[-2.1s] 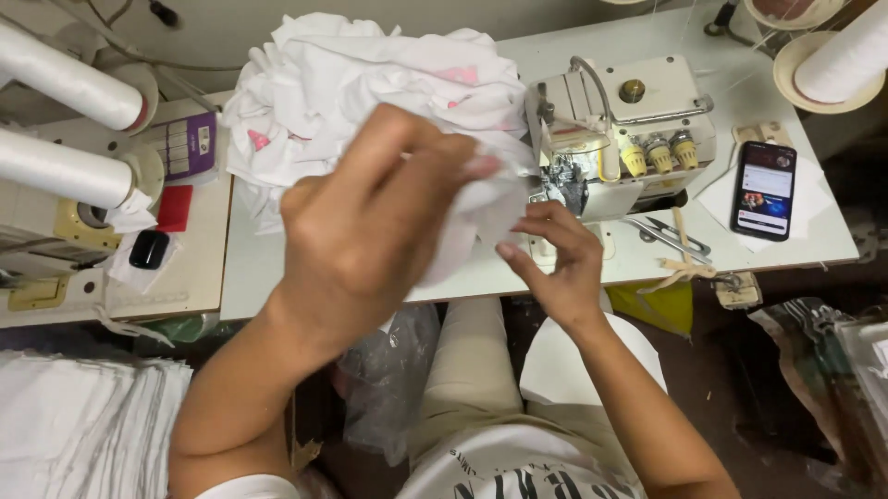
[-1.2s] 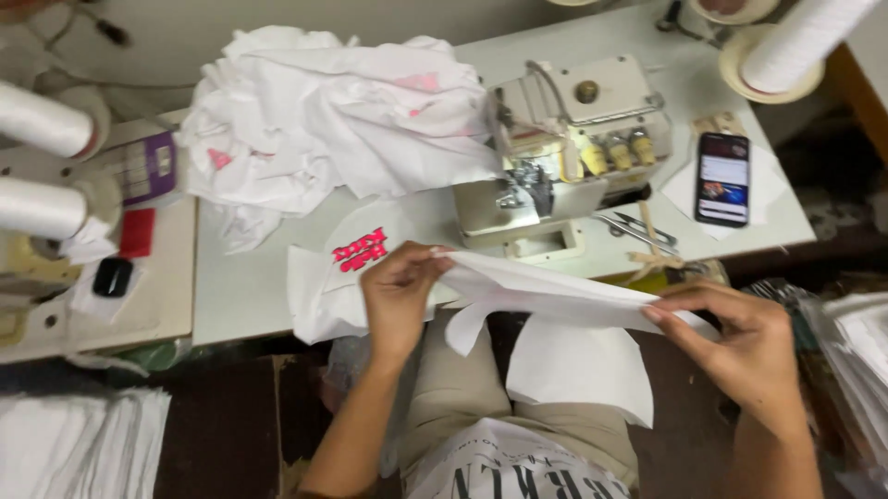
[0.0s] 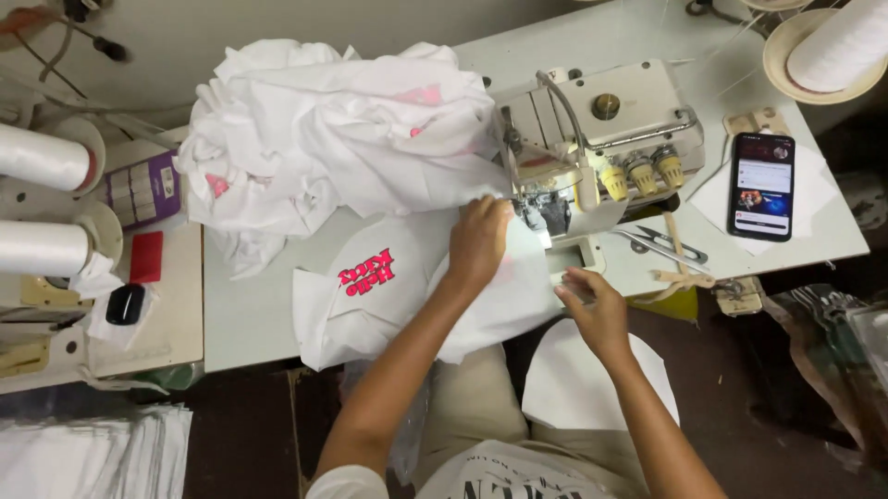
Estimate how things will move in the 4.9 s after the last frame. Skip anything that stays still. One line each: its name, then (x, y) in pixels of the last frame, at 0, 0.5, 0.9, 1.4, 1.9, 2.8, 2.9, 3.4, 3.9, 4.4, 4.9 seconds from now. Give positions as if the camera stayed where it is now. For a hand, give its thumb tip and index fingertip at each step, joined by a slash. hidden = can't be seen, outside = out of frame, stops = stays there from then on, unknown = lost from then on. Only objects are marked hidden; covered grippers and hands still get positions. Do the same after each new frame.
white fabric piece with pink print: (502, 284) (524, 288) (493, 278) (454, 257) (456, 241) (450, 226) (429, 211) (419, 153) (428, 161) stops
white fabric piece with pink Hello Kitty print: (361, 291) (361, 291) (361, 291) (361, 291) (361, 291) (361, 291) (361, 291) (361, 291) (376, 304) (495, 294) (500, 283)
left hand: (511, 214)/(508, 212) (539, 244)/(537, 227) (480, 215)/(456, 189) (496, 262)/(498, 236) (515, 240)/(504, 205) (427, 215)/(418, 212) (377, 201)/(374, 191) (350, 165)/(347, 154) (400, 238)/(402, 240) (509, 217)/(503, 205) (542, 341)/(540, 340)
right hand: (556, 289)/(568, 271) (577, 275)/(581, 269) (539, 262)/(538, 263) (531, 295)/(532, 296) (546, 299)/(548, 302) (595, 299)/(595, 315) (601, 309)/(602, 326) (512, 342)/(515, 360) (413, 309)/(441, 263) (543, 317)/(548, 312) (621, 356)/(616, 351)

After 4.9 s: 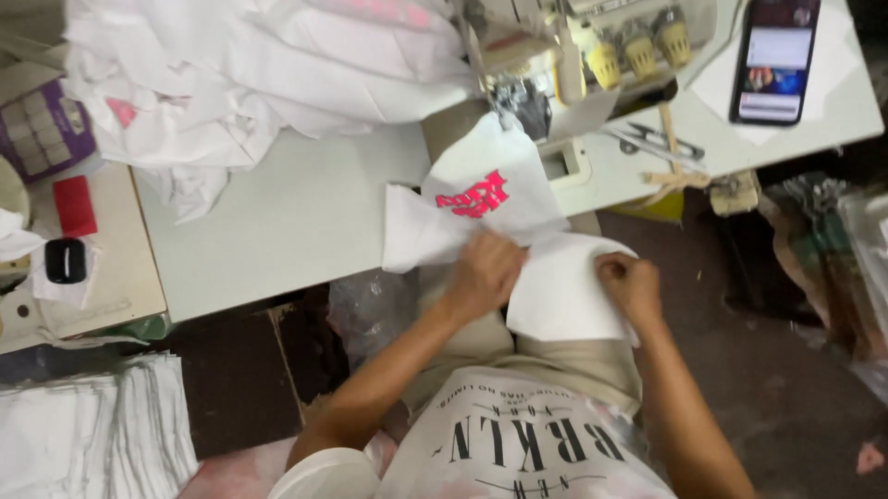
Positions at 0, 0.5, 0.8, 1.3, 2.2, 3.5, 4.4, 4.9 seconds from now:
white fabric piece with pink Hello Kitty print: (475, 201) (475, 201) (475, 201) (475, 201) (488, 207) (511, 280) (446, 272) (450, 218)
plain white fabric panel: (572, 288) (586, 289) (587, 292) (597, 274) (473, 260) (526, 304) (458, 285) (444, 234)
left hand: (524, 262)/(521, 261) (520, 328)/(517, 327) (517, 309)/(527, 304) (529, 256)/(536, 254) (511, 136)/(494, 136) (365, 250)/(325, 223) (312, 187)/(258, 189) (480, 135)/(473, 139)
right hand: (606, 267)/(601, 263) (594, 308)/(588, 297) (577, 324)/(573, 316) (664, 306)/(659, 300) (544, 217)/(548, 209) (642, 346)/(653, 340) (586, 400)/(604, 387) (516, 200)/(526, 183)

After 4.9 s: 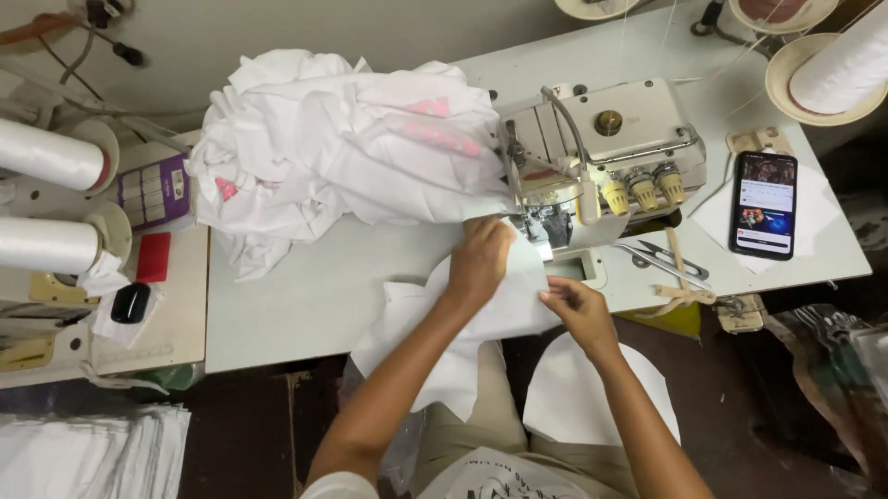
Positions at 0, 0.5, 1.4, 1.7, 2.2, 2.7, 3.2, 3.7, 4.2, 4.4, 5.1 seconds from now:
white fabric piece with pink Hello Kitty print: (479, 305) (503, 297) (452, 259) (456, 259) (458, 256) (450, 257) (449, 259) (450, 255) (453, 256) (450, 257) (485, 263)
plain white fabric panel: (472, 319) (509, 306) (444, 278) (446, 278) (448, 274) (443, 273) (442, 277) (443, 272) (446, 274) (444, 275) (492, 265)
left hand: (514, 239)/(507, 241) (529, 249)/(529, 232) (506, 270)/(506, 245) (527, 270)/(524, 244) (529, 264)/(522, 240) (526, 269)/(520, 243) (526, 268)/(519, 244) (528, 266)/(523, 242) (530, 265)/(524, 241) (529, 263)/(522, 240) (503, 196)/(500, 160)
right hand: (540, 295)/(549, 282) (569, 294)/(577, 288) (535, 310)/(537, 310) (537, 321)/(540, 319) (536, 328)/(543, 323) (536, 327)/(538, 321) (538, 318)/(537, 313) (542, 317)/(542, 313) (544, 315)/(546, 311) (544, 319)/(546, 312) (541, 268)/(542, 274)

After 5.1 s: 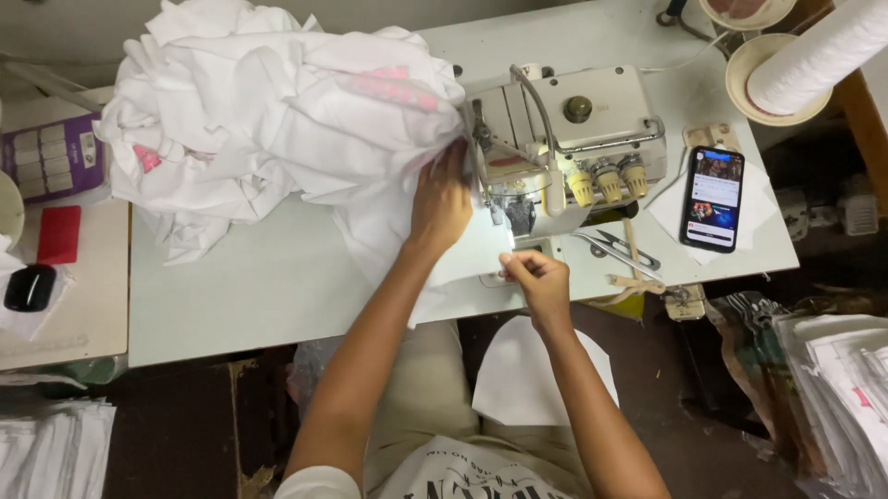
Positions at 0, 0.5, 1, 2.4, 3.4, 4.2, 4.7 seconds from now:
white fabric piece with pink Hello Kitty print: (444, 249) (448, 219) (428, 262) (329, 275) stops
plain white fabric panel: (451, 252) (455, 223) (432, 266) (332, 281) stops
stack of plain white fabric panels: (541, 374) (541, 374) (541, 374) (564, 377) outside outside outside
left hand: (464, 179)/(462, 141) (473, 148)/(456, 110) (388, 245)/(378, 227) (546, 327)/(547, 297) (647, 275)/(644, 241) (635, 281)/(637, 260) (436, 430)/(448, 423)
right hand: (501, 256)/(502, 262) (503, 245)/(504, 263) (484, 250)/(477, 264) (628, 395)/(620, 397) outside (678, 328)/(704, 313) (662, 259)/(663, 256)

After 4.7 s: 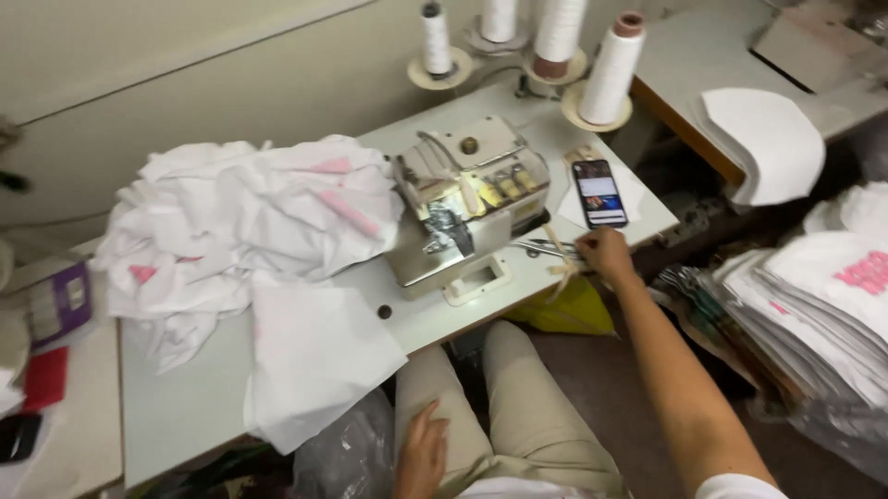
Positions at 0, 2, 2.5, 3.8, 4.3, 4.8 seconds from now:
white fabric piece with pink print: (333, 226) (345, 244) (438, 362) (571, 374) (551, 412) (559, 424)
white fabric piece with pink Hello Kitty print: (316, 360) (449, 356) (612, 333) (716, 393) (715, 389) (789, 352)
black thread snips: (555, 245) (530, 358) (748, 347) outside (646, 471) (595, 457)
heap of white sewn fabric: (236, 236) (217, 229) (206, 258) (373, 261) stops
left hand: (440, 434)/(449, 425) (353, 190)/(330, 188) (378, 247)/(375, 252) (553, 415)/(551, 412) (559, 440)/(559, 444) (568, 471)/(558, 479)
right hand: (576, 243)/(577, 242) (491, 358)/(504, 350) (684, 326)/(681, 321) (754, 489)/(763, 489) (640, 450)/(636, 441) (585, 473)/(570, 431)

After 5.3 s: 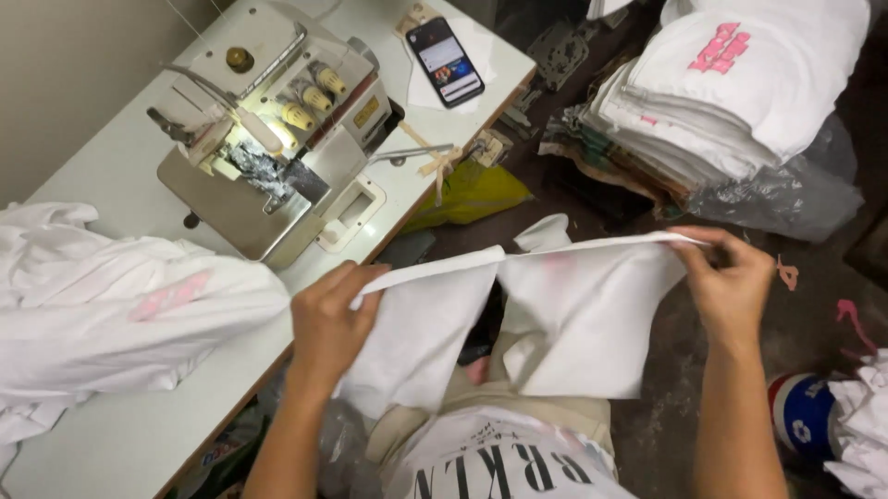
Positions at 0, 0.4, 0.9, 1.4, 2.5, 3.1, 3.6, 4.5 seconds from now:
white fabric piece with pink print: (590, 312) (609, 230) (535, 280) (511, 287) hidden hidden hidden hidden
black thread snips: (716, 256) (683, 323) (524, 335) (561, 358) (570, 328) (582, 365) (778, 257) (485, 327)
white fabric piece with pink print: (416, 330) (448, 281) (423, 321) (435, 374) (533, 274) (512, 290) (512, 290) hidden
white fabric piece with pink print: (194, 302) (194, 302) (194, 302) (118, 379) (403, 319) (441, 363) (596, 224) (532, 272)
white fabric piece with pink print: hidden hidden hidden hidden (295, 352) (295, 352) (441, 290) (414, 327)
left hand: (371, 283)/(388, 268) (425, 318)/(435, 305) (442, 353)/(441, 359) (338, 374)/(324, 378) (463, 345)/(460, 347) (353, 378)/(369, 357) (383, 285)/(384, 275) (458, 362)/(460, 369)
right hand: (674, 238)/(676, 232) (654, 307)/(658, 293) (515, 337)/(508, 321) (536, 392)/(551, 381) (552, 322)/(552, 312) (559, 402)/(569, 398) (740, 225)/(749, 225) (494, 321)/(487, 314)

